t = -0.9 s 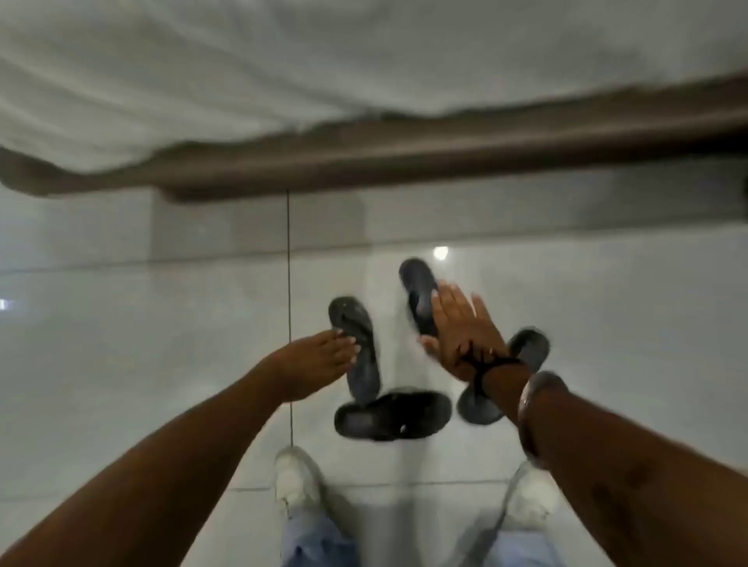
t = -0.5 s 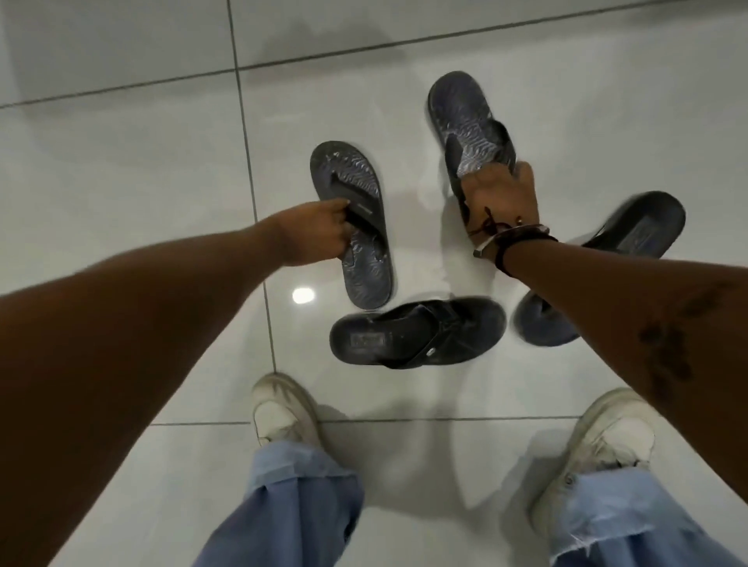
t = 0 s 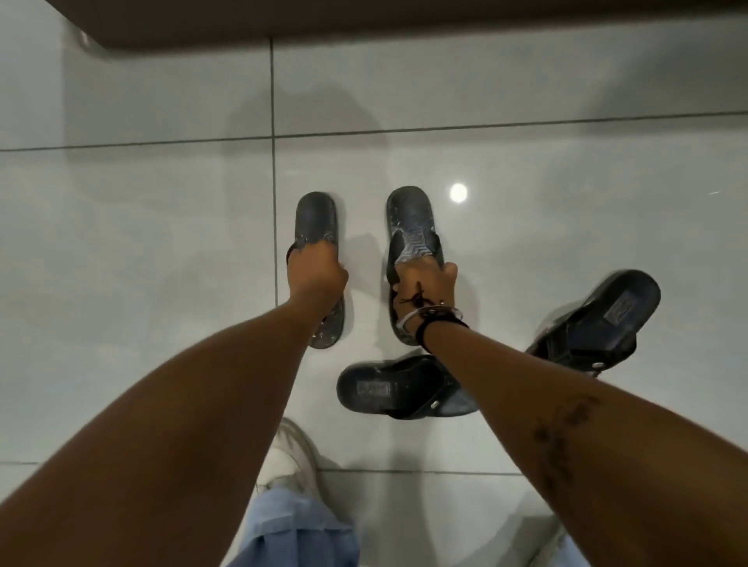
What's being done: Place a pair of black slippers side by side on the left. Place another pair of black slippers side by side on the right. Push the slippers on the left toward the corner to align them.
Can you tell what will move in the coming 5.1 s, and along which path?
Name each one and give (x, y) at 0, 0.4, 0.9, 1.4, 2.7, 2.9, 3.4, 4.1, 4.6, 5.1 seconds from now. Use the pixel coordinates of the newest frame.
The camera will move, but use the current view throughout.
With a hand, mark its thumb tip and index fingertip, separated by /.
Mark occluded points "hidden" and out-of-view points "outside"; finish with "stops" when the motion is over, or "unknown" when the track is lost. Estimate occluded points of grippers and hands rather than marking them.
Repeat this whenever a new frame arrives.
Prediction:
worn black flip-flop with white speckles: (317, 269) (312, 267) (317, 269) (317, 269) (315, 269) (318, 270) (320, 271) (245, 212) (254, 211) (269, 219)
worn black flip-flop with white speckles: (415, 264) (407, 264) (411, 264) (411, 264) (386, 272) (378, 276) (379, 276) (298, 206) (309, 207) (312, 208)
black slipper with heel label and metal stud: (415, 387) (415, 387) (490, 372) (575, 354) (570, 309) stops
black slipper with heel label and metal stud: (588, 337) (588, 337) (621, 332) (657, 328) (646, 307) (646, 307) (646, 307) (646, 307) (646, 307) (655, 319)
left hand: (332, 262)/(329, 267) (357, 267)/(340, 273) unknown

